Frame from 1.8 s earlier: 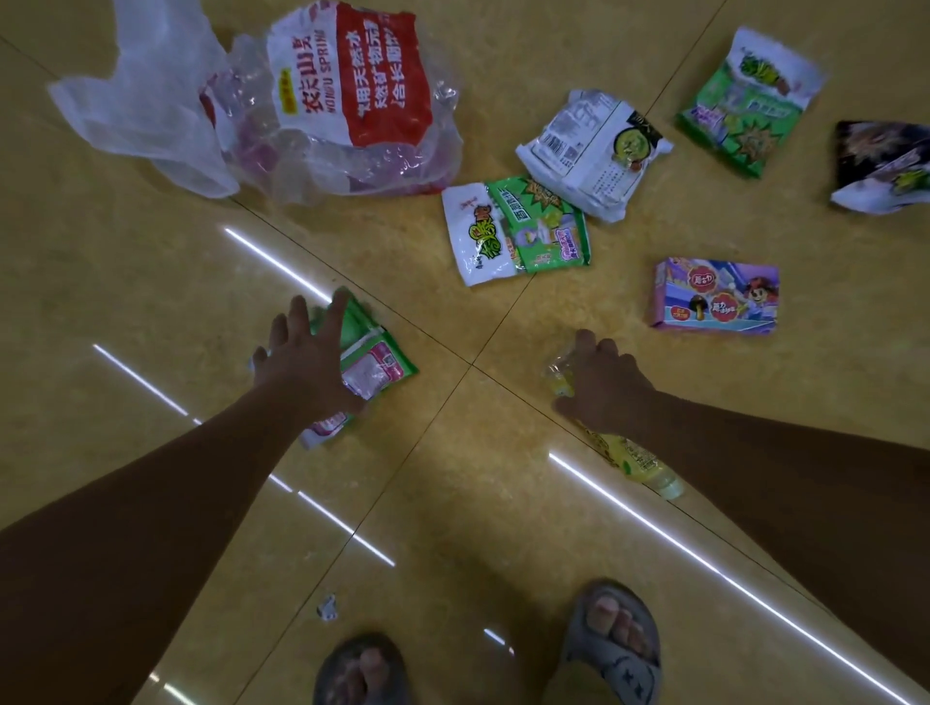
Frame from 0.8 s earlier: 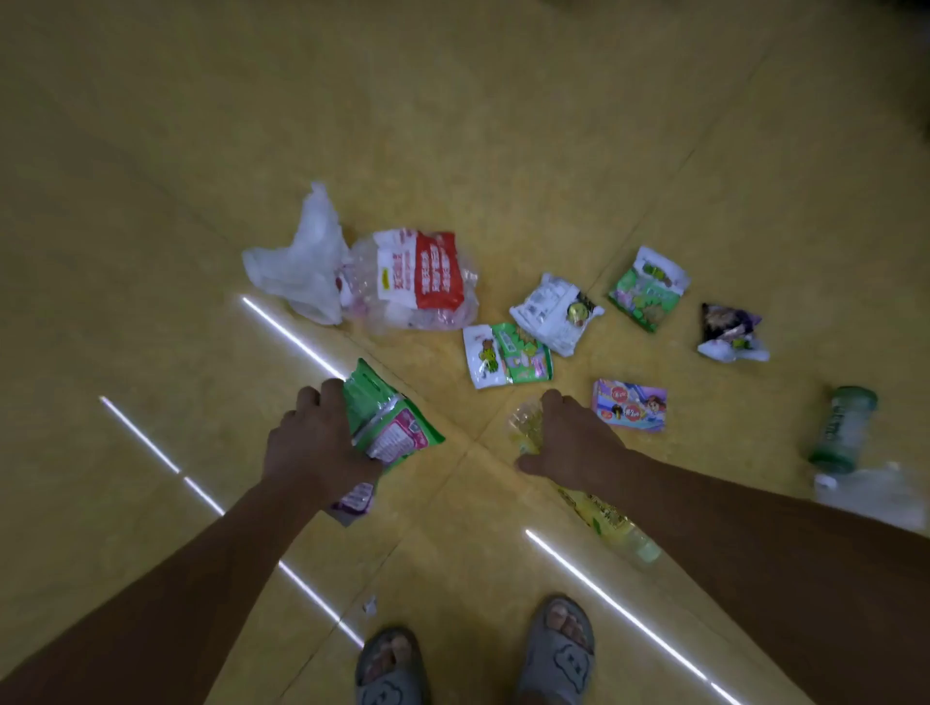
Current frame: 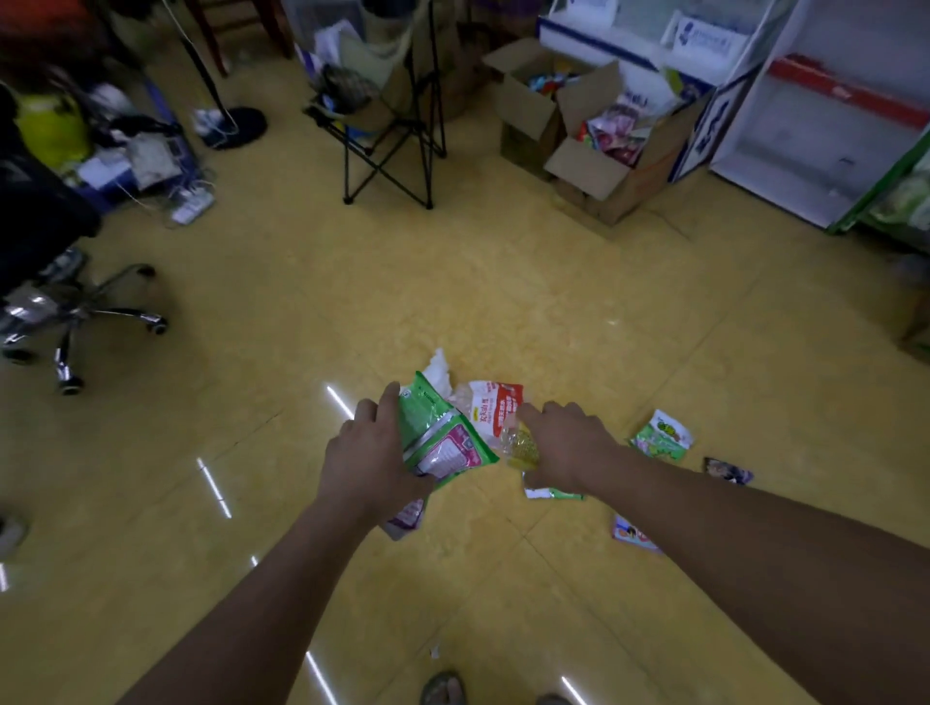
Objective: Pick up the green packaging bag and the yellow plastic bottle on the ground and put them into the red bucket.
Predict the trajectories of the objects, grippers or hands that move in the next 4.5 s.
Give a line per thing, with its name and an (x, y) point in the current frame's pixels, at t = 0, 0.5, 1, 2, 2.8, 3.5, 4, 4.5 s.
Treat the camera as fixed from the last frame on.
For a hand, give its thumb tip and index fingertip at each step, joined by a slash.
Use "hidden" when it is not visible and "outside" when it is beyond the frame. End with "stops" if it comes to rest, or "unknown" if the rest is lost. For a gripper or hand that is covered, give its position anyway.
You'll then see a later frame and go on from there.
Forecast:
green and pink packaging bag: (429, 448) (349, 594) outside hidden hidden hidden outside outside
yellow plastic bottle: (523, 449) (464, 465) (269, 684) hidden hidden outside outside outside
left hand: (442, 480)/(392, 379) (406, 598)/(267, 453) outside unknown
right hand: (522, 479)/(522, 410) (476, 510)/(440, 410) outside/(206, 634) unknown

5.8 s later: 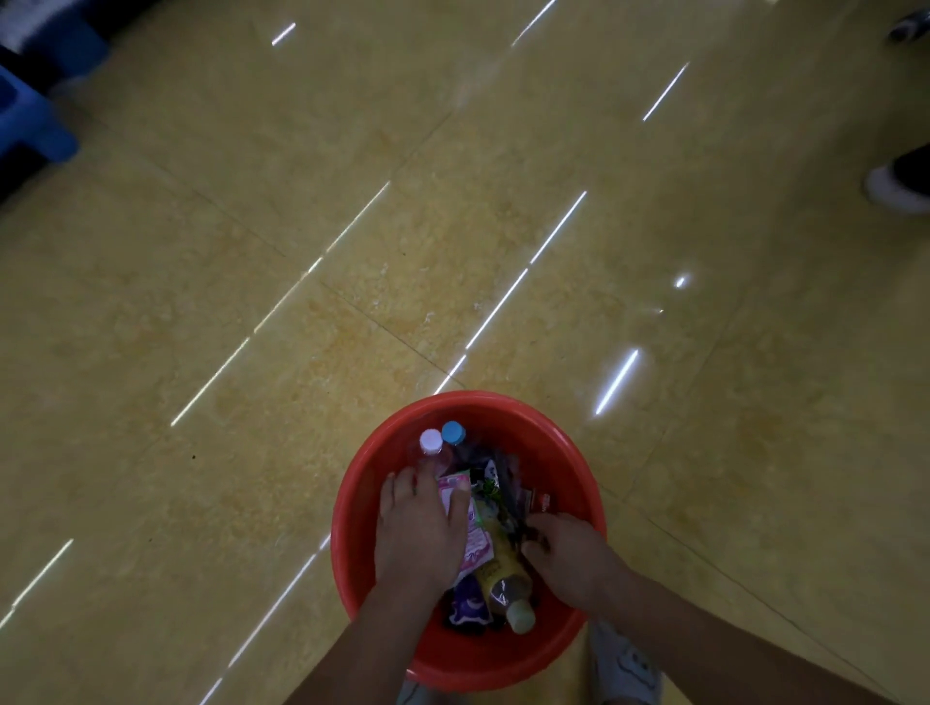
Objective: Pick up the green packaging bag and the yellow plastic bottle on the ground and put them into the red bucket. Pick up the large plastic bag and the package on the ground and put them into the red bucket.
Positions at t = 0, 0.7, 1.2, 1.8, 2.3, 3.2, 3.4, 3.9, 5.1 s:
green and pink packaging bag: (465, 523) (541, 623) hidden hidden hidden hidden hidden hidden hidden
left hand: (462, 480)/(432, 456) (666, 459)/(613, 370) outside unknown
right hand: (525, 536)/(523, 527) (678, 522)/(688, 461) outside unknown

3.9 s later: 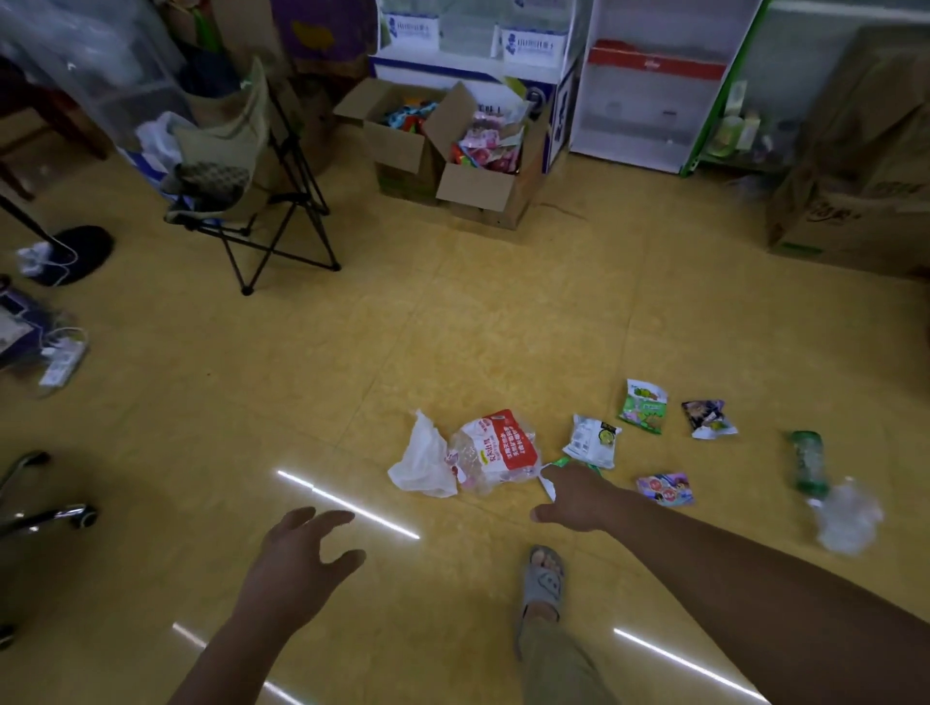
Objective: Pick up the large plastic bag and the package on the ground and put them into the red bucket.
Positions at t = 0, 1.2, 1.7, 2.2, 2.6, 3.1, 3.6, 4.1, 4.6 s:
white plastic bag: (423, 459) (423, 459) (423, 459) (426, 457) (431, 459) (450, 419) (493, 375) (537, 336) (589, 282)
clear plastic wrap with red label: (494, 449) (494, 449) (494, 449) (487, 458) (492, 469) (511, 446) (562, 414) (627, 393) (690, 378)
left hand: (366, 559)/(357, 515) (431, 427)/(430, 416) (433, 448)/(432, 443) (438, 467)/(433, 453) (440, 468)/(432, 456) (459, 430)/(451, 415) (508, 396)/(497, 374) (552, 356)/(539, 331) (597, 306)/(594, 277)
right hand: (527, 515)/(536, 491) (496, 438)/(505, 414) (485, 450)/(488, 413) (483, 462)/(483, 433) (498, 457)/(489, 452) (521, 429)/(512, 421) (575, 393)/(563, 383) (654, 371)/(634, 356) (742, 359)/(719, 335)

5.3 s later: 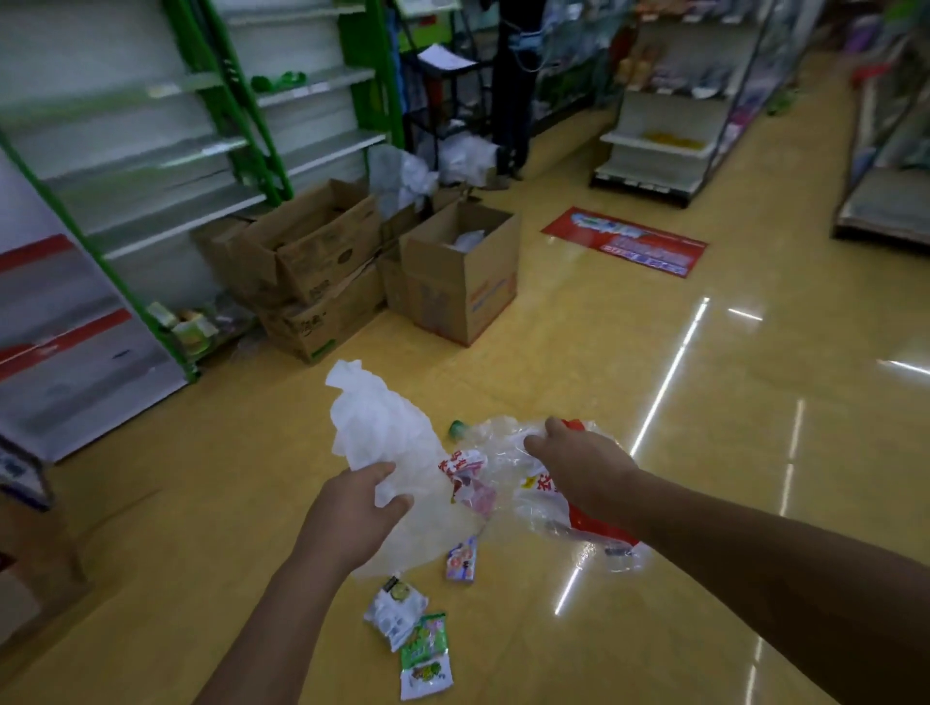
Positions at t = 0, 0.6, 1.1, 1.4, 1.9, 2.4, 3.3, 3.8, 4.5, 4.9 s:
white plastic bag: (389, 465) (728, 442) outside outside outside outside outside outside outside outside
clear plastic wrap with red label: (538, 487) outside outside outside outside outside outside outside outside outside
left hand: (413, 489)/(393, 454) (753, 479)/(726, 432) outside outside outside outside outside outside outside outside
right hand: (567, 462)/(537, 447) outside outside outside outside outside outside outside outside outside

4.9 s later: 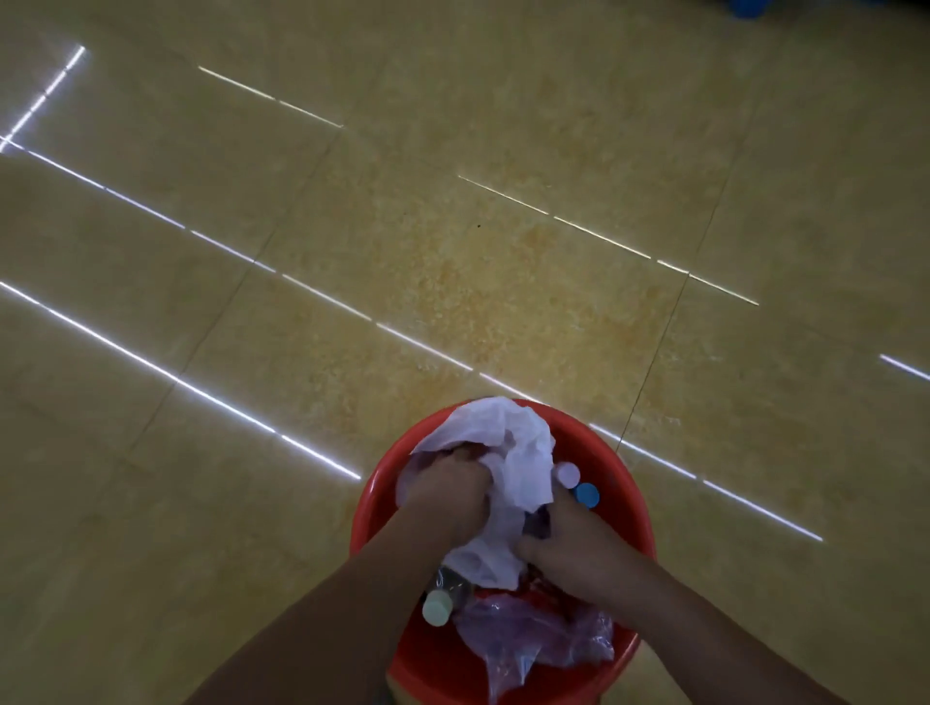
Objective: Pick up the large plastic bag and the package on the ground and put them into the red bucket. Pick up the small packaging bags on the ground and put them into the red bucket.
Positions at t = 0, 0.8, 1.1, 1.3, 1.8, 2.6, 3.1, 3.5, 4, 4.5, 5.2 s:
white plastic bag: (497, 480) (461, 473) (473, 492) (473, 492) (473, 492) (473, 492) (473, 492) hidden hidden hidden hidden
left hand: (490, 481)/(488, 453) (433, 536)/(452, 509) (432, 583)/(446, 545) (382, 593)/(398, 537) (165, 658)/(149, 520) unknown
right hand: (511, 536)/(496, 486) (483, 497)/(486, 466) (534, 519)/(536, 514) (535, 527)/(535, 527) (439, 488)/(449, 455) unknown

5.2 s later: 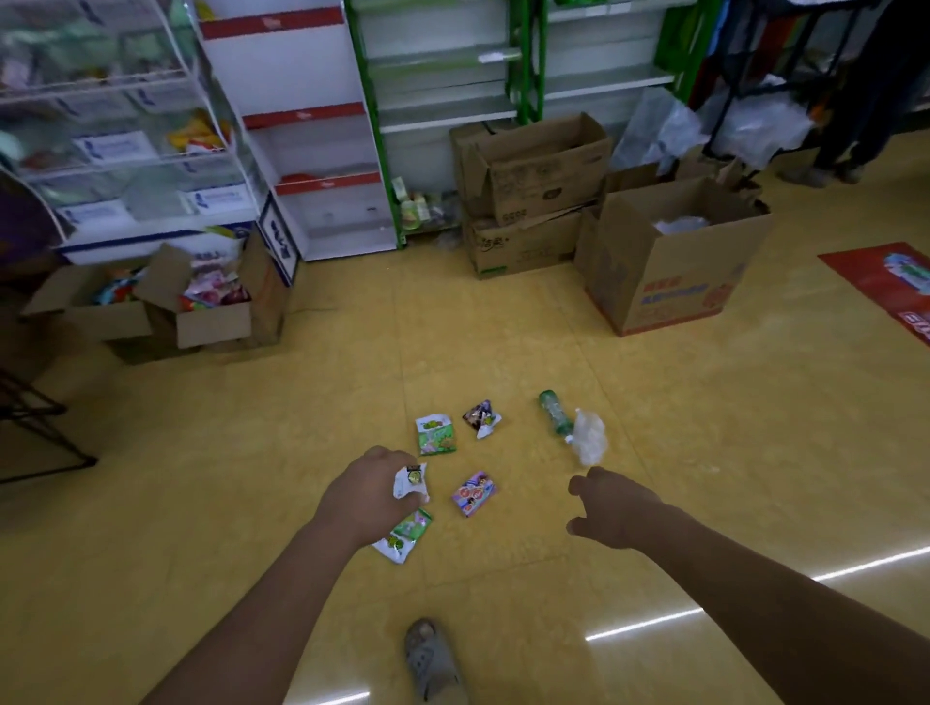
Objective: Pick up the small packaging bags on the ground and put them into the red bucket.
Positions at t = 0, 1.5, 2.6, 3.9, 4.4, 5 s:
green and white snack bag: (403, 533) (403, 533) (404, 527) (418, 449) (433, 362) (468, 274)
pink and blue snack box: (474, 493) (474, 493) (472, 489) (469, 428) (495, 343) (539, 278)
left hand: (423, 492)/(416, 456) (382, 453)/(373, 436) (417, 544)/(397, 512) (427, 450)/(413, 438) (440, 365)/(422, 342) (466, 281)/(460, 243)
right hand: (564, 521)/(572, 489) (458, 450)/(457, 426) (475, 516)/(460, 482) (464, 445)/(461, 410) (490, 359)/(485, 320) (529, 296)/(530, 249)

